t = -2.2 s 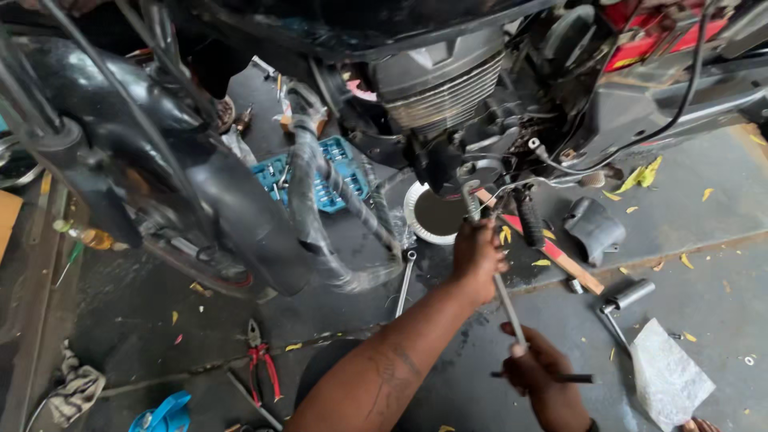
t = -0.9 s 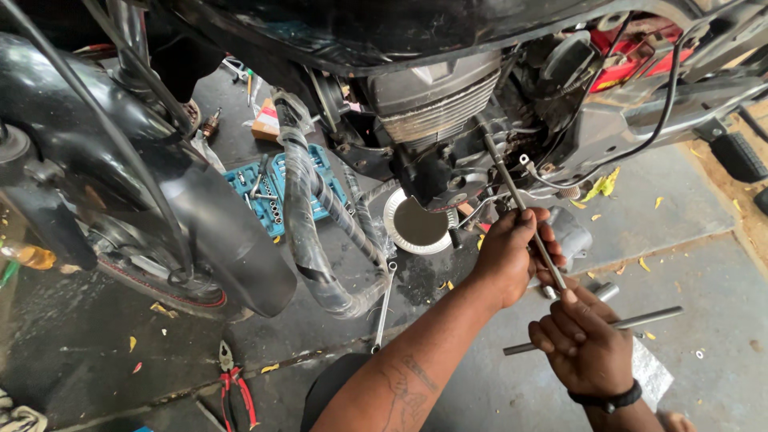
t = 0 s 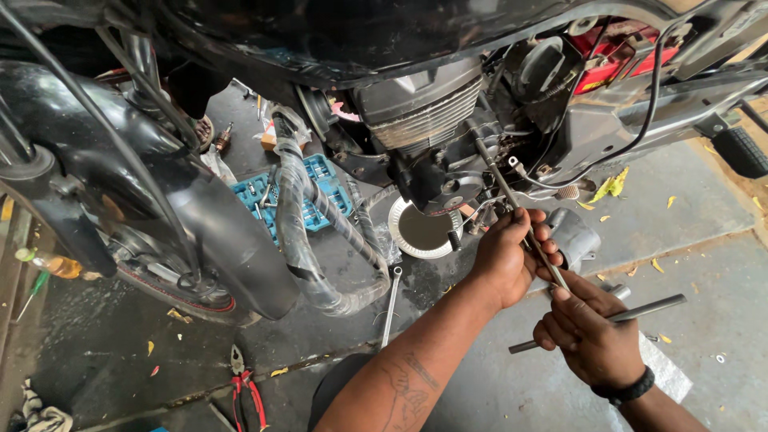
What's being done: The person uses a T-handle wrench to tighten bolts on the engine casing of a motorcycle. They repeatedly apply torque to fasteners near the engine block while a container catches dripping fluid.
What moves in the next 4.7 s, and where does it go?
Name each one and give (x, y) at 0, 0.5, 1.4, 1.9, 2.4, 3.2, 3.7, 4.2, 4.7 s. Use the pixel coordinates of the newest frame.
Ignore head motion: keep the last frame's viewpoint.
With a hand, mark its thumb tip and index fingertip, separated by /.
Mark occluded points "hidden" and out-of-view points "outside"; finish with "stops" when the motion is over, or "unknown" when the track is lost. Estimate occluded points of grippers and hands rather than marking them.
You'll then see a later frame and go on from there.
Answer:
steel T-handle wrench: (523, 226) (522, 229) (494, 248) (492, 249) (492, 259) (563, 288) (595, 276) (556, 241) (511, 244)
left hand: (522, 209)/(540, 218) (521, 214)/(537, 226) (492, 212)/(499, 224) (488, 210)/(493, 223) (492, 217)/(498, 232) (441, 358)/(443, 358) (450, 328)/(442, 316) (509, 360)/(499, 323) (604, 372)/(604, 337)
right hand: (561, 291)/(536, 271) (567, 305)/(543, 292) (538, 309)/(509, 291) (533, 307)/(507, 292) (529, 314)/(505, 304) (573, 318)/(555, 314) (609, 316)/(588, 308) (573, 293)/(556, 287) (525, 290)/(511, 281)

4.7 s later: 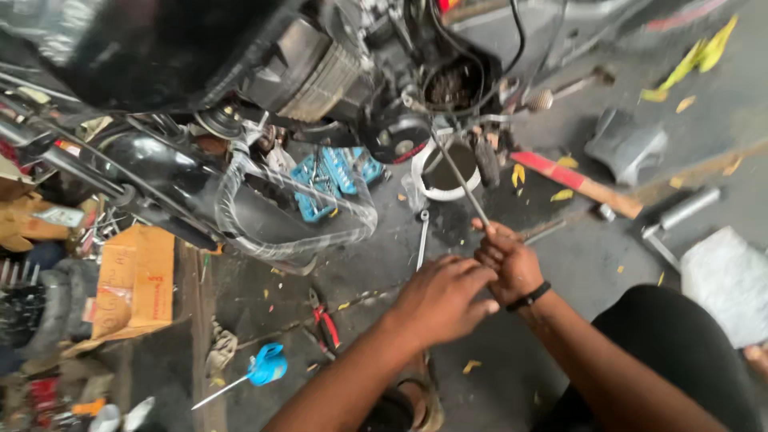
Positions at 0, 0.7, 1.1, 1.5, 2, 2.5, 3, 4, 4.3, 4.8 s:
left hand: (497, 304)/(496, 272) (496, 282)/(497, 255) (595, 264)/(561, 231) (595, 235)/(555, 228) (464, 171)/(476, 185) (459, 165)/(470, 183) (456, 159)/(465, 174) (441, 157)/(463, 168) stops
right hand: (491, 231)/(476, 226) (492, 223)/(471, 220) (492, 223)/(471, 220) (500, 220)/(482, 218) (493, 265)/(484, 234) (495, 292)/(501, 262) (489, 303)/(482, 262) (503, 300)/(511, 256) (496, 308)/(492, 269) (493, 313)/(488, 268)

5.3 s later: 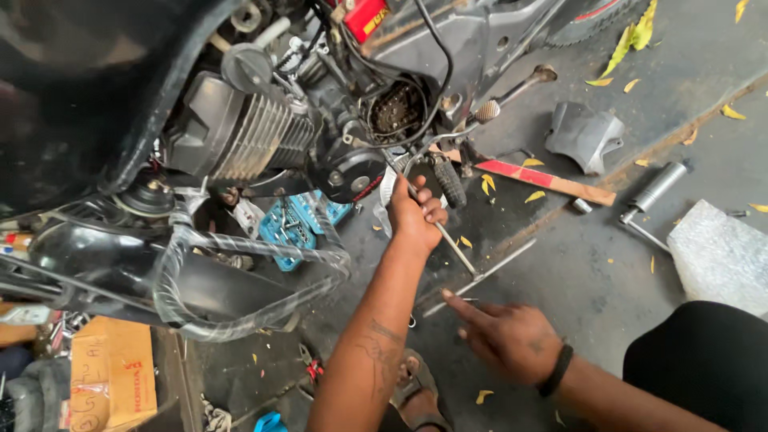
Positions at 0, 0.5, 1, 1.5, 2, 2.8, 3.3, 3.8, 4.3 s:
steel T-handle wrench: (432, 216) (404, 276) (295, 404) (315, 385) (330, 364) (342, 332) (379, 323) (380, 316) (401, 293)
long steel bolt: hidden hidden hidden hidden (412, 207) (349, 297) (240, 282) (258, 282) hidden
left hand: (398, 179)/(419, 187) (389, 234)/(406, 254) (275, 385)/(309, 387) (299, 364)/(330, 365) (347, 328)/(351, 332) (346, 301)/(358, 287) (253, 290)/(260, 275) (262, 290)/(274, 276) (308, 243)/(313, 240)
right hand: (475, 330)/(466, 294) (514, 233)/(513, 225) (385, 159)/(384, 148) (388, 159)/(389, 151) (421, 220)/(418, 213) (465, 383)/(423, 335) (496, 358)/(489, 349) (498, 350)/(484, 352) (459, 337)/(456, 325)

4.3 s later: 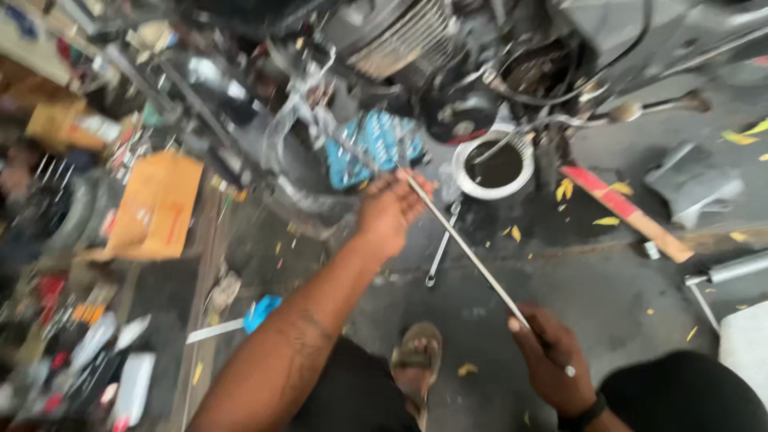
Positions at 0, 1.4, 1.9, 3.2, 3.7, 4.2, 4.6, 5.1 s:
steel T-handle wrench: (474, 260) (517, 201) (512, 198) (521, 194) (513, 194) (503, 198) (527, 191) (524, 190)
left hand: (407, 176)/(410, 175) (501, 148)/(503, 142) (494, 145)/(498, 142) (497, 138)/(505, 139) (511, 170)/(525, 170) (522, 186)/(540, 188) (537, 178)/(549, 178) (527, 171)/(541, 173)
right hand: (514, 324)/(513, 313) (525, 263)/(526, 255) (527, 262)/(530, 255) (535, 256)/(540, 247) (524, 244)/(521, 243) (505, 311)/(497, 284) (554, 315)/(555, 311) (560, 306)/(567, 303)

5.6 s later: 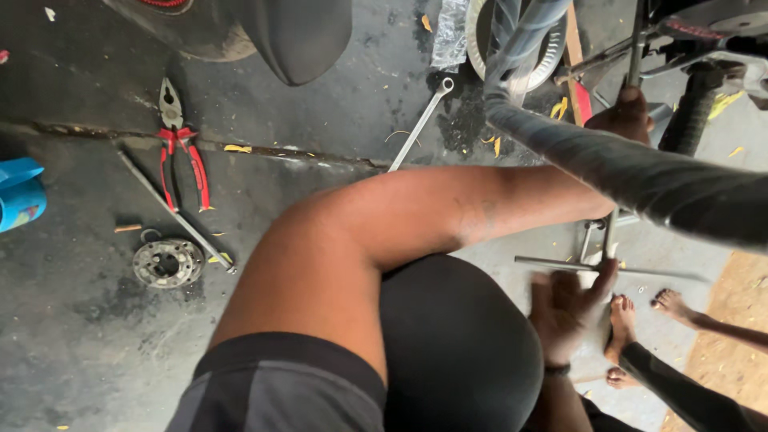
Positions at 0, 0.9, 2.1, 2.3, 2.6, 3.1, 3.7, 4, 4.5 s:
steel T-handle wrench: (626, 132) (619, 133) (609, 134) (615, 138) (612, 144) (616, 185) (636, 152) (614, 161) (581, 216)
left hand: (627, 95)/(632, 113) (638, 106)/(645, 135) (616, 102)/(626, 135) (627, 108)/(627, 145) (621, 110)/(618, 149) (625, 196)/(616, 171) (585, 346)/(652, 321) (583, 346)/(643, 319) (560, 290)/(596, 246)
right hand: (520, 280)/(598, 259) (567, 294)/(559, 297) (508, 287)/(589, 258) (539, 306)/(580, 296) (550, 287)/(555, 283) (538, 281)/(570, 305) (582, 264)/(608, 241) (579, 260)/(586, 245) (575, 290)/(590, 275)

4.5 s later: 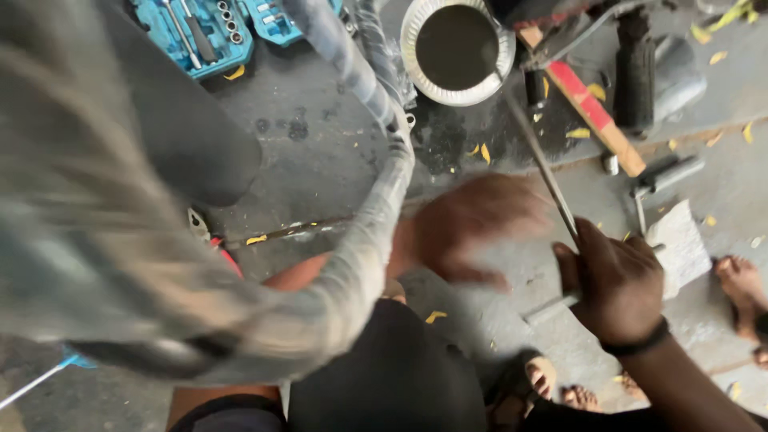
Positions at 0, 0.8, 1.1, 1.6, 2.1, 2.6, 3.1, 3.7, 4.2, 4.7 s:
steel T-handle wrench: (546, 174) (592, 326) (622, 336) (653, 312) (735, 301) (714, 276) (620, 208) (631, 163) (658, 176) (631, 185)
left hand: (504, 270)/(528, 216) (481, 217)/(477, 201) (456, 236)/(459, 228) (600, 181)/(600, 176) outside outside outside (627, 41)/outside (653, 24)/outside (627, 21)/(619, 2)
right hand: (563, 254)/(575, 234) (639, 399)/(642, 384) (655, 407)/(651, 391) (682, 402)/(665, 379) (707, 379)/(683, 345) (677, 374)/(644, 342) (638, 309)/(639, 283) (661, 268)/(651, 238) (678, 267)/(675, 234) (645, 262)/(627, 236)

